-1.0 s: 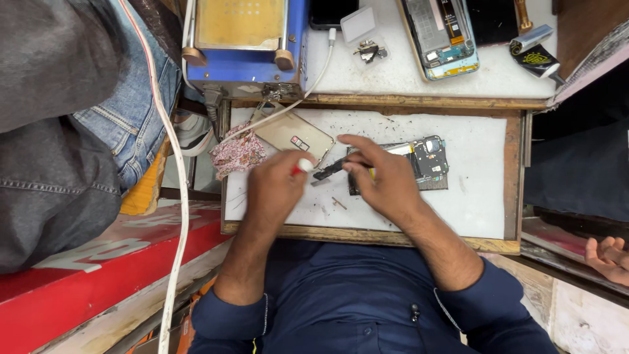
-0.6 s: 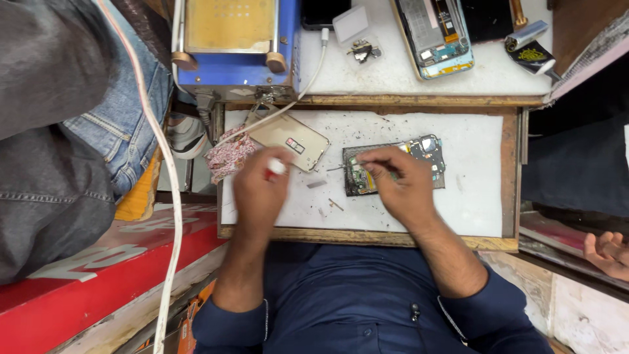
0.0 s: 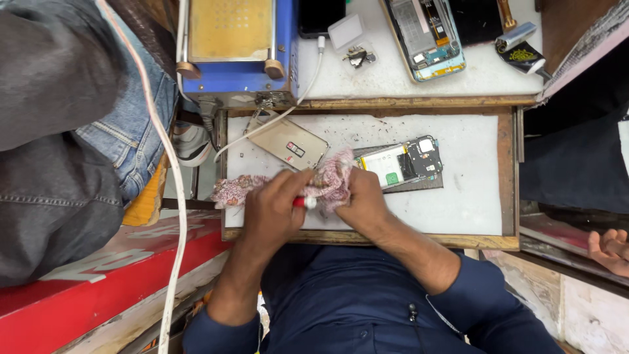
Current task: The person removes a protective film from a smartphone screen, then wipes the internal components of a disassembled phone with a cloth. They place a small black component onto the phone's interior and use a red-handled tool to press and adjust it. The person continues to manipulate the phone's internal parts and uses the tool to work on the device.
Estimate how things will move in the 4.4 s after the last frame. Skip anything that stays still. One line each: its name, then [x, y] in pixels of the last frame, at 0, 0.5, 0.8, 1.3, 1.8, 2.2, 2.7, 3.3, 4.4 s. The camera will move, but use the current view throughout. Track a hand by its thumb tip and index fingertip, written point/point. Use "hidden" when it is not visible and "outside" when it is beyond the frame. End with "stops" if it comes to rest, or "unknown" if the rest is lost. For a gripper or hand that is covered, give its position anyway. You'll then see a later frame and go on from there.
pink floral cloth: [319, 183] [308, 177] [265, 180] [283, 144] [259, 125] [241, 128] stops
red-handled screwdriver: [304, 202] [287, 187] [316, 199] [276, 154] [268, 132] [265, 161] [334, 213] [307, 171] [347, 168]
small black phone component: hidden hidden hidden [356, 165] [366, 175] [366, 179] [354, 208] [336, 175] [359, 182]
left hand: [294, 200]/[302, 177] [281, 182]/[292, 162] [304, 193]/[318, 172] [276, 152]/[282, 134] [277, 132]/[251, 121] [276, 163]/[247, 133] [348, 215]/[359, 186] [332, 170]/[327, 157] [357, 174]/[351, 156]
right hand: [323, 191]/[325, 178] [333, 185]/[335, 169] [342, 181]/[336, 174] [369, 171]/[371, 164] [383, 180]/[385, 173] [381, 187]/[382, 177] [377, 205]/[376, 193] [373, 192]/[367, 172] [379, 194]/[369, 178]

